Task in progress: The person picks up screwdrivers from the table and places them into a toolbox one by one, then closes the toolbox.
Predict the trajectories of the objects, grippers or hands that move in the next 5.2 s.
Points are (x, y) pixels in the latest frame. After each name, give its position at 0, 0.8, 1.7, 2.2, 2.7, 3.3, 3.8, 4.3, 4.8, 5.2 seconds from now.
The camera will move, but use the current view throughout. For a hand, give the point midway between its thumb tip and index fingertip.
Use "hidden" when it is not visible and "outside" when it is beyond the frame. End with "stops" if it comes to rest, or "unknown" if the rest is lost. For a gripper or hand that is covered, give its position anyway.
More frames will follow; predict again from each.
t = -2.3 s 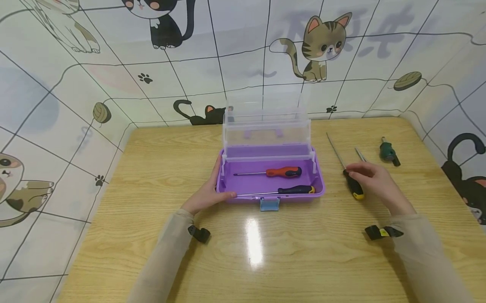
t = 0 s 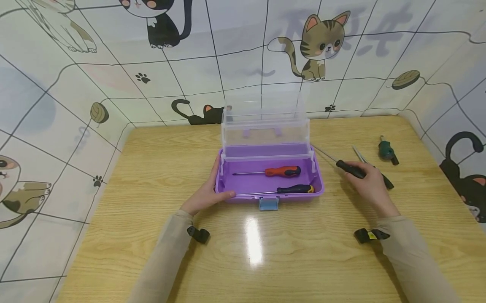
long screwdriver with black and yellow handle: (339, 164) (347, 157) (357, 149) (355, 149) (348, 150) (341, 152) (336, 155) (327, 158) (319, 164) (314, 167)
right hand: (349, 167) (356, 160) (366, 154) (364, 154) (358, 155) (352, 157) (348, 159) (338, 161) (330, 167) (325, 169)

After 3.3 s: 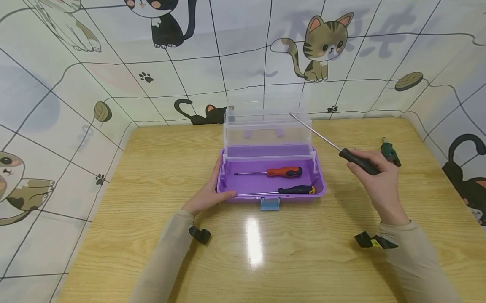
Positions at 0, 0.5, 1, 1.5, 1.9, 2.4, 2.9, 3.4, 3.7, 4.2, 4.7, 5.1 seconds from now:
long screwdriver with black and yellow handle: (343, 153) (338, 156) (330, 159) (321, 165) (316, 168) (310, 172) (305, 174) (298, 177) (292, 180) (287, 180) (281, 180) (278, 181)
right hand: (354, 158) (350, 160) (340, 162) (332, 168) (327, 170) (321, 175) (315, 177) (309, 181) (303, 183) (296, 182) (291, 183) (289, 183)

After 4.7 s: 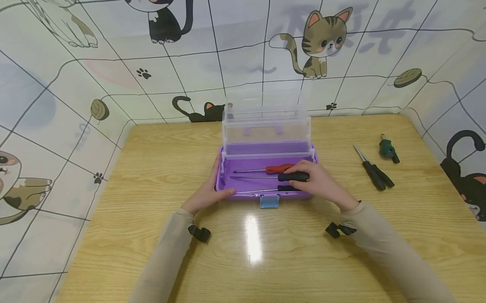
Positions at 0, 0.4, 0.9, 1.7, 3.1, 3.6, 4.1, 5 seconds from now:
right hand: (290, 180) (288, 180) (291, 175) (306, 173) (331, 167) (339, 167) (351, 167) (376, 166)

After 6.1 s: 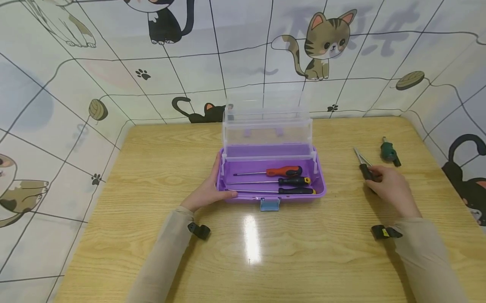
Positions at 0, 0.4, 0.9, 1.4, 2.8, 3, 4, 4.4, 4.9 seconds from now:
small black-handled screwdriver: (363, 167) (358, 166) (355, 165) (351, 159) (340, 155) (336, 155) (322, 155) (315, 153) (304, 152)
right hand: (370, 175) (368, 174) (365, 172) (361, 168) (354, 162) (350, 163) (337, 160) (330, 157) (320, 156)

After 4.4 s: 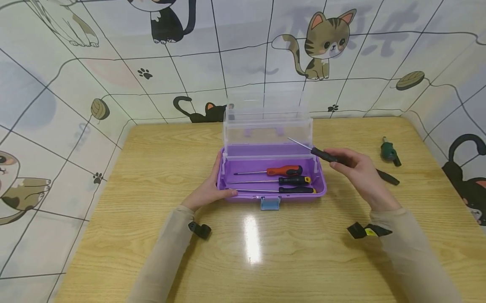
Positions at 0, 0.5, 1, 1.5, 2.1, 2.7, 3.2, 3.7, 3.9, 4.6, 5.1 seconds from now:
small black-handled screwdriver: (315, 151) (305, 151) (296, 149) (288, 146) (278, 148) (271, 147) (270, 148) (269, 154) stops
right hand: (331, 156) (320, 155) (312, 153) (305, 148) (294, 147) (286, 145) (285, 145) (286, 145) (289, 144) (298, 147) (306, 149)

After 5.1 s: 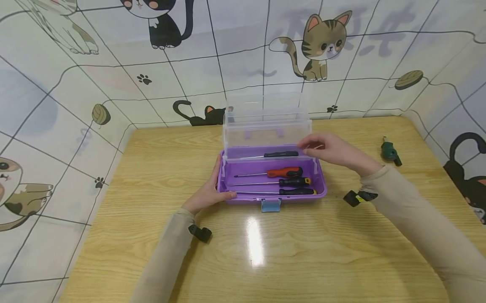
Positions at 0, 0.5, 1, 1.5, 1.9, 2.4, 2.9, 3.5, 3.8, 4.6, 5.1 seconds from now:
right hand: (305, 150) (315, 149) (325, 151) (334, 155) (342, 159) (353, 158) (362, 157) (372, 161) (377, 163) (382, 171) (382, 173)

